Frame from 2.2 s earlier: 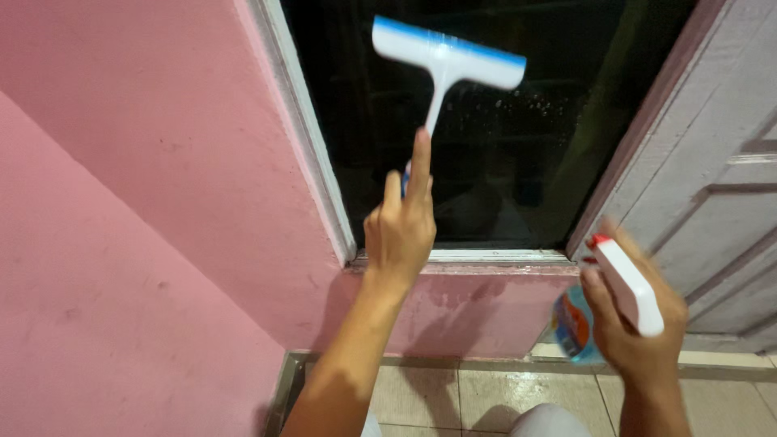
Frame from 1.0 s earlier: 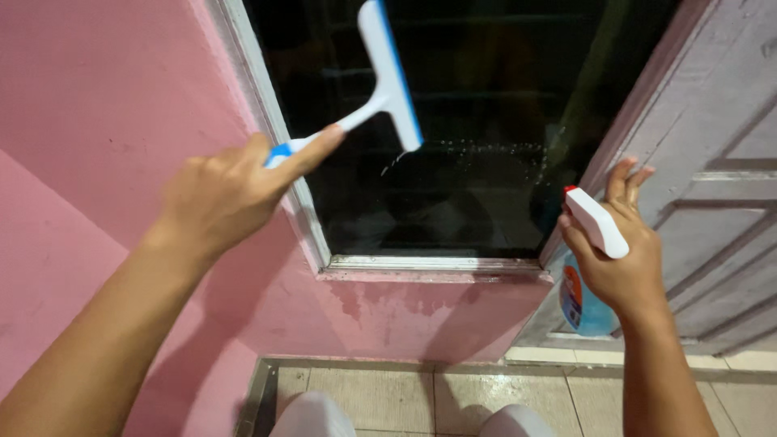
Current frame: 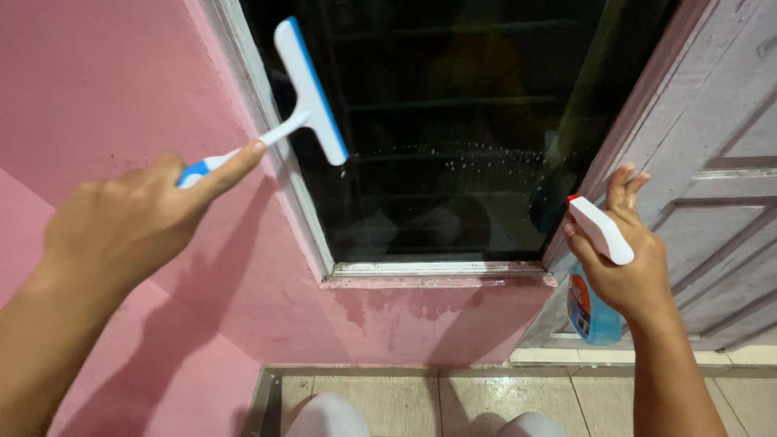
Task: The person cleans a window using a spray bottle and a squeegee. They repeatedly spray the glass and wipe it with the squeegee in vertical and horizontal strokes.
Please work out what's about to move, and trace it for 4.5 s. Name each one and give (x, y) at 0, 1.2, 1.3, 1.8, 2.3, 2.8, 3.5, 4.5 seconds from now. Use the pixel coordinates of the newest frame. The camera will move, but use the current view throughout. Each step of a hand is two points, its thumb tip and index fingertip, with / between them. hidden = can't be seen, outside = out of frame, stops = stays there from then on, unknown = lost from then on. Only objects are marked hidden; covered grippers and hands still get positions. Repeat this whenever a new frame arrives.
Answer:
white and blue squeegee: (294, 123) (366, 190) (377, 233) (330, 33) (381, 250) (378, 115) (370, 206) (371, 252)
spray bottle of blue cleaner: (597, 267) (591, 265) (589, 263) (591, 262) (589, 261) (585, 256) stops
left hand: (186, 177)/(250, 150) (390, 256)/(362, 228) (398, 292)/(372, 266) (362, 150)/(324, 101) (398, 311)/(377, 284) (410, 205)/(379, 171) (392, 281)/(367, 252) (387, 313)/(364, 284)
right hand: (566, 231)/(576, 217) (568, 223)/(579, 204) (564, 219)/(576, 205) (571, 220)/(580, 202) (570, 223)/(587, 194) (563, 213)/(572, 204) (568, 218)/(578, 198) (567, 213)/(578, 195)

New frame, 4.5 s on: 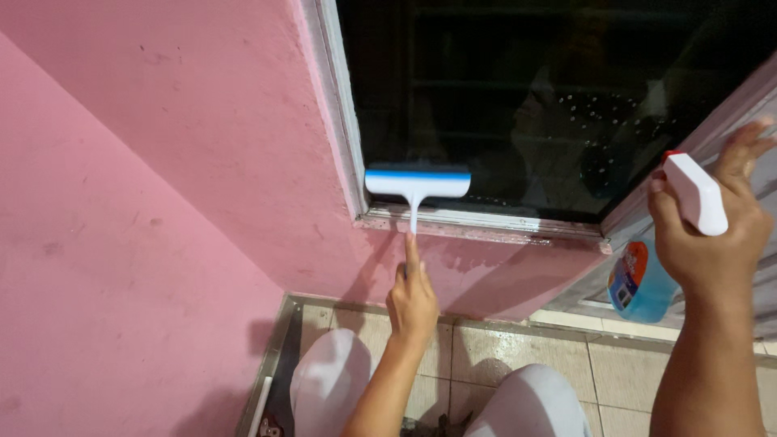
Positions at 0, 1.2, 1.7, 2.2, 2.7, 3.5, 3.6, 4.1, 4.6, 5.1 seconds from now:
white and blue squeegee: (415, 203) outside (429, 157) outside (419, 195) (414, 217) (415, 223) (438, 236) (520, 255) (525, 286)
spray bottle of blue cleaner: (667, 238) (670, 242) (671, 245) (677, 249) (668, 251) (671, 250) (671, 249) (550, 297) (499, 298) (482, 318)
left hand: (423, 266)/(404, 234) (449, 126)/(426, 73) (439, 229)/(421, 195) (434, 104)/(410, 43) (427, 256)/(409, 227) (421, 275)/(406, 247) (421, 285)/(406, 255) (445, 298)/(439, 303) (497, 320)/(501, 285) (491, 327)/(498, 299)
right hand: (660, 185)/(678, 165) (659, 189)/(697, 151) (655, 193)/(676, 175) (660, 192)/(678, 182) (651, 190)/(680, 169) (657, 192)/(715, 148) (653, 190)/(668, 183) (550, 256)/(560, 239) (508, 265)/(495, 244) (510, 269)/(477, 245)

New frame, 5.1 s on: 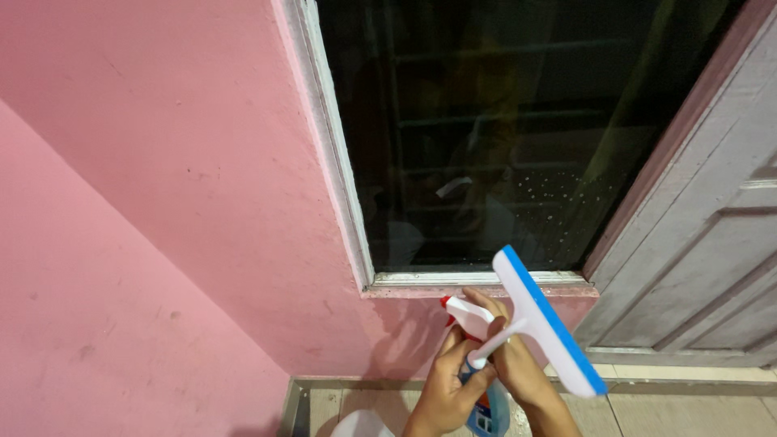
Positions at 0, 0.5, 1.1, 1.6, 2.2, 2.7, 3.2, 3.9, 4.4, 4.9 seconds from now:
white and blue squeegee: (515, 328) (503, 294) (563, 106) (530, 77) (505, 37) (496, 237) (560, 213) (511, 245) (526, 264) (531, 283)
spray bottle of blue cleaner: (482, 364) (443, 332) (405, 324) (369, 309) (373, 282) (370, 280) stops
left hand: (490, 372)/(493, 344) (479, 347)/(460, 319) (425, 299)/(385, 295) (381, 272)/(365, 253) (386, 243)/(374, 229) (383, 243)/(371, 232) (383, 246)/(373, 238) stops
right hand: (499, 314)/(468, 295) (461, 345)/(466, 320) (537, 194)/(578, 138) (518, 166)/(544, 100) (493, 122)/(514, 62) (491, 282)/(507, 248) (557, 252)/(535, 274) (515, 281)/(504, 303) (528, 296)/(514, 320) (537, 313)/(522, 338)

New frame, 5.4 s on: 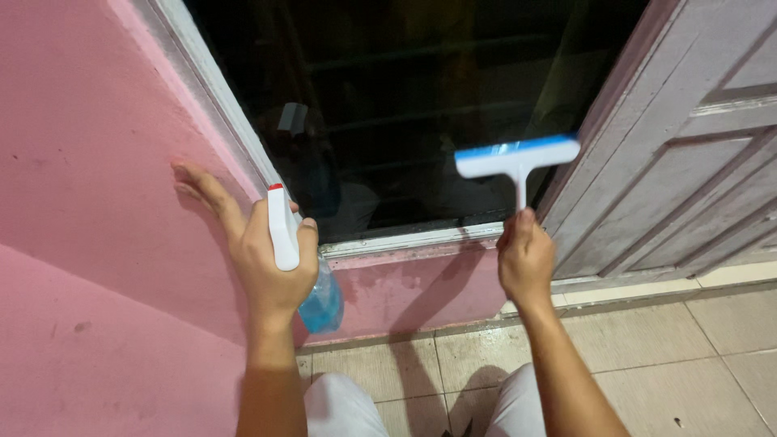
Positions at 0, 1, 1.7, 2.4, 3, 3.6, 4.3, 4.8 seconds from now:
white and blue squeegee: (520, 180) (495, 199) (496, 170) (540, 48) (497, 208) (490, 238) (490, 239) (477, 222)
right hand: (525, 215)/(504, 247) (502, 228)/(480, 258) (505, 202)/(483, 237) (545, 97)/(510, 144) (501, 237)/(484, 266) (496, 263)/(485, 294) (497, 265)/(487, 297) (482, 253)/(472, 285)

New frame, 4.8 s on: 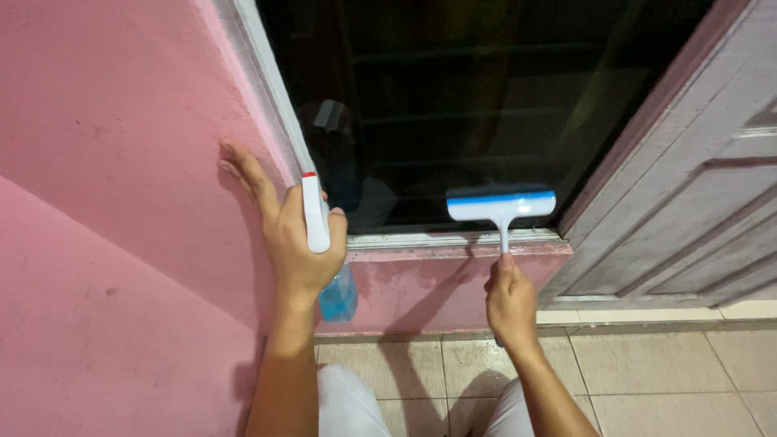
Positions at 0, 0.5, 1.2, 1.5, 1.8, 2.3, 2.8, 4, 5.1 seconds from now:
white and blue squeegee: (503, 225) (517, 151) (486, 196) outside (531, 95) outside outside (487, 115) (576, 122)
right hand: (505, 257)/(492, 288) (503, 219)/(534, 173) (479, 246)/(494, 203) (576, 33)/outside (515, 167)/(547, 103) (472, 45)/outside (376, 49)/outside (475, 170)/(497, 122) (555, 179)/(588, 130)

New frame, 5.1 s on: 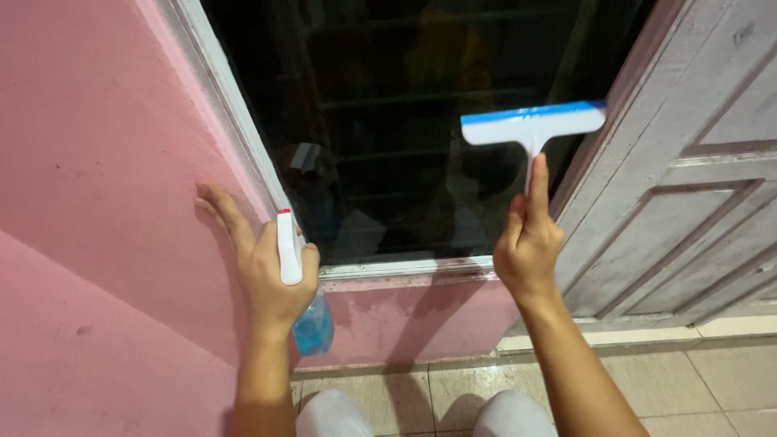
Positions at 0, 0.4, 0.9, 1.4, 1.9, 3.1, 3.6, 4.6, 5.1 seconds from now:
white and blue squeegee: (533, 147) (508, 216) (488, 266) (495, 255) (493, 242) (456, 260) (448, 249) (392, 178) (411, 255)
right hand: (520, 199)/(544, 154) (498, 261)/(517, 224) (485, 302)/(495, 268) (493, 295)/(503, 257) (491, 284)/(502, 245) (463, 291)/(451, 312) (455, 276)/(443, 298) (401, 228)/(399, 246) (418, 287)/(413, 306)

